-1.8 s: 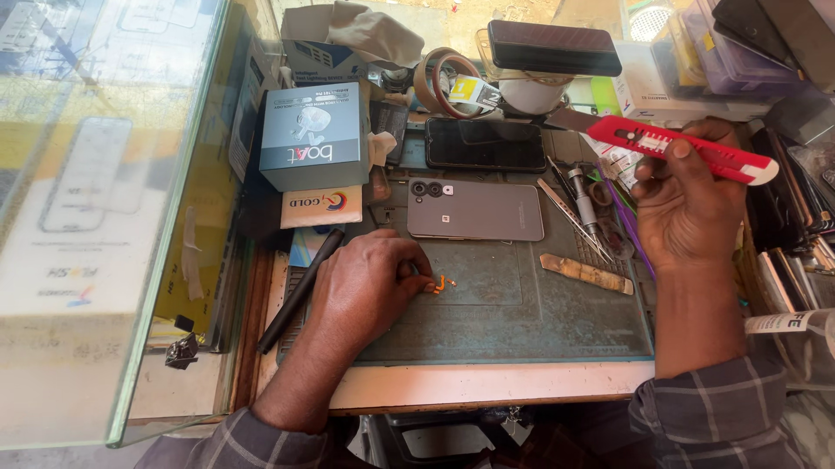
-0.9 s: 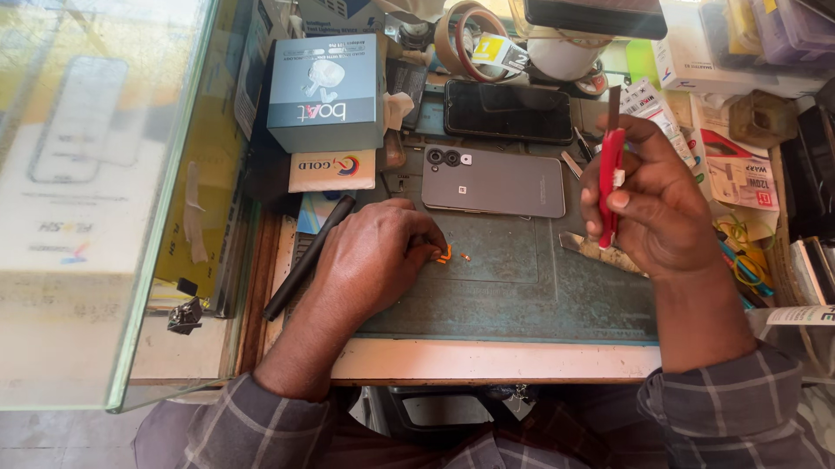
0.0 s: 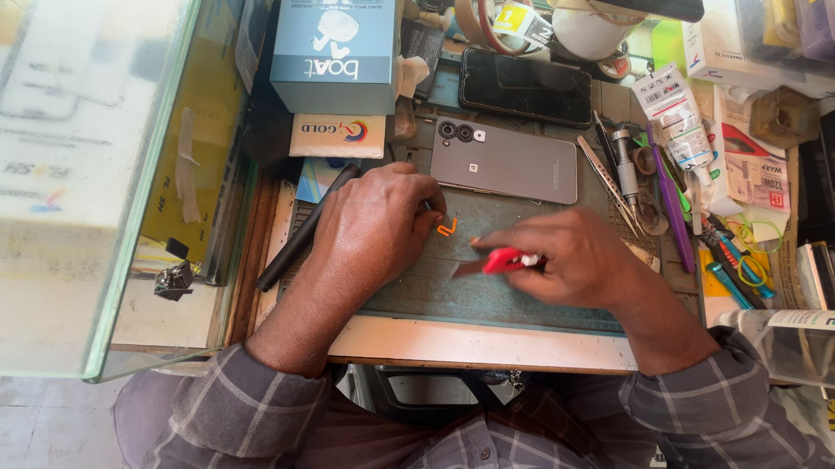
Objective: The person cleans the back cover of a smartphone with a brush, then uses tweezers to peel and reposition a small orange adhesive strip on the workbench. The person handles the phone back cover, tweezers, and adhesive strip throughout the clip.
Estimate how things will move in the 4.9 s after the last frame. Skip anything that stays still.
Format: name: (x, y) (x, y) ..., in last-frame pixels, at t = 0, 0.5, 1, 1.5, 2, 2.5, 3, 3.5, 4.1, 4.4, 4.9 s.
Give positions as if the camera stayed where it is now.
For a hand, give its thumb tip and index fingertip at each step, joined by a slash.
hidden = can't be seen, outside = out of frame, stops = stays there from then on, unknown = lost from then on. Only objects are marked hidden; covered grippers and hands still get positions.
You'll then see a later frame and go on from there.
red utility knife: (501, 262) (480, 249) (496, 250) (502, 253) (538, 244) (634, 225) stops
left hand: (433, 214)/(433, 213) (436, 215)/(432, 208) (439, 215)/(431, 210) (447, 221)/(433, 211) (470, 240)/(437, 213) (469, 248)/(439, 210) stops
right hand: (509, 274)/(481, 244) (490, 264)/(470, 235) (503, 267)/(492, 245) (506, 268)/(492, 244) (521, 257)/(510, 239) (505, 255)/(496, 242) stops

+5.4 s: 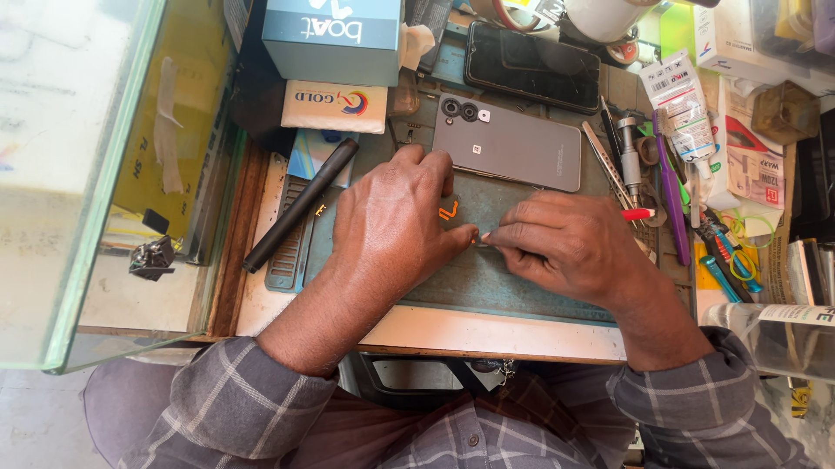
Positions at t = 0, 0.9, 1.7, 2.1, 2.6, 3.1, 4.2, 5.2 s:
left hand: (469, 237)/(439, 193) (470, 236)/(439, 194) (469, 236)/(440, 194) (470, 236)/(440, 191) (470, 237)/(439, 193) (456, 219)/(432, 189) (464, 235)/(421, 184) (465, 234)/(419, 190)

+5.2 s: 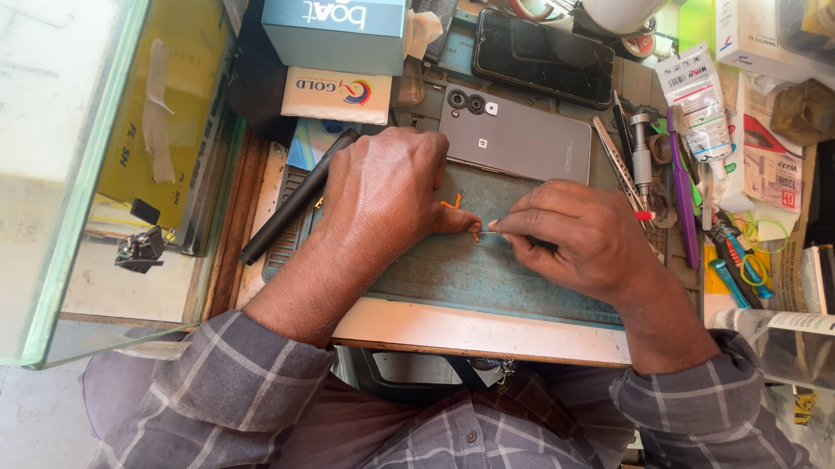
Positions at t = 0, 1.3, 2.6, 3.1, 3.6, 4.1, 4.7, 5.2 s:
red utility knife: (642, 216) (641, 210) (638, 205) (637, 205) (638, 206) (632, 193) (536, 240) (594, 216)
tiny orange strip piece: (476, 234) (477, 235) (473, 232) (473, 232) (471, 234) (478, 239) (478, 237) (465, 257)
left hand: (469, 228)/(424, 181) (470, 232)/(417, 172) (442, 245)/(422, 223) (450, 348)/(452, 249) (458, 353)/(456, 220) (437, 343)/(445, 229) (414, 271)/(405, 221) (404, 258)/(390, 232)
right hand: (510, 238)/(503, 226) (507, 242)/(500, 234) (505, 243)/(495, 231) (504, 239)/(496, 228) (503, 248)/(494, 233) (506, 249)/(497, 239) (480, 254)/(486, 228) (468, 268)/(471, 252)

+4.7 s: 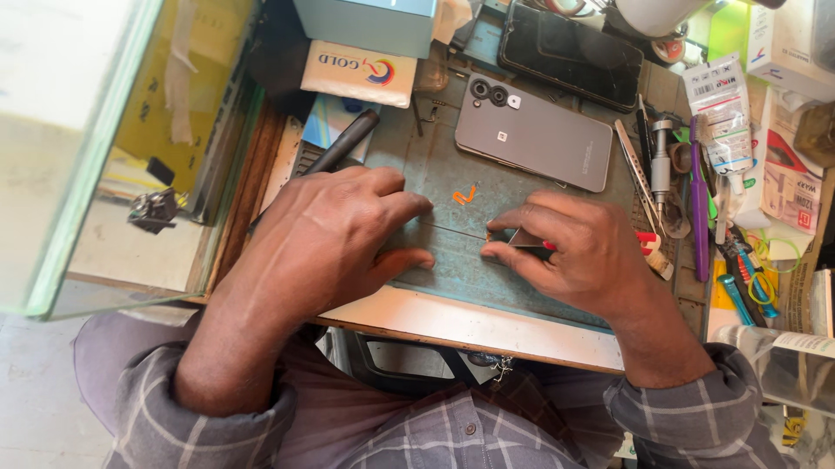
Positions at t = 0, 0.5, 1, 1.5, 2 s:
red utility knife: (549, 245) (613, 224) (538, 263) (606, 220) (588, 221)
tiny orange strip piece: (489, 237) (475, 256) (459, 276) stops
left hand: (424, 265)/(418, 214) (414, 252)/(402, 224) (437, 264)/(380, 235) (449, 268)/(390, 206) (447, 271)/(397, 197)
right hand: (490, 254)/(499, 228) (478, 267)/(482, 251) (489, 295)/(482, 255) (508, 263)/(483, 252) (490, 274)/(473, 271)

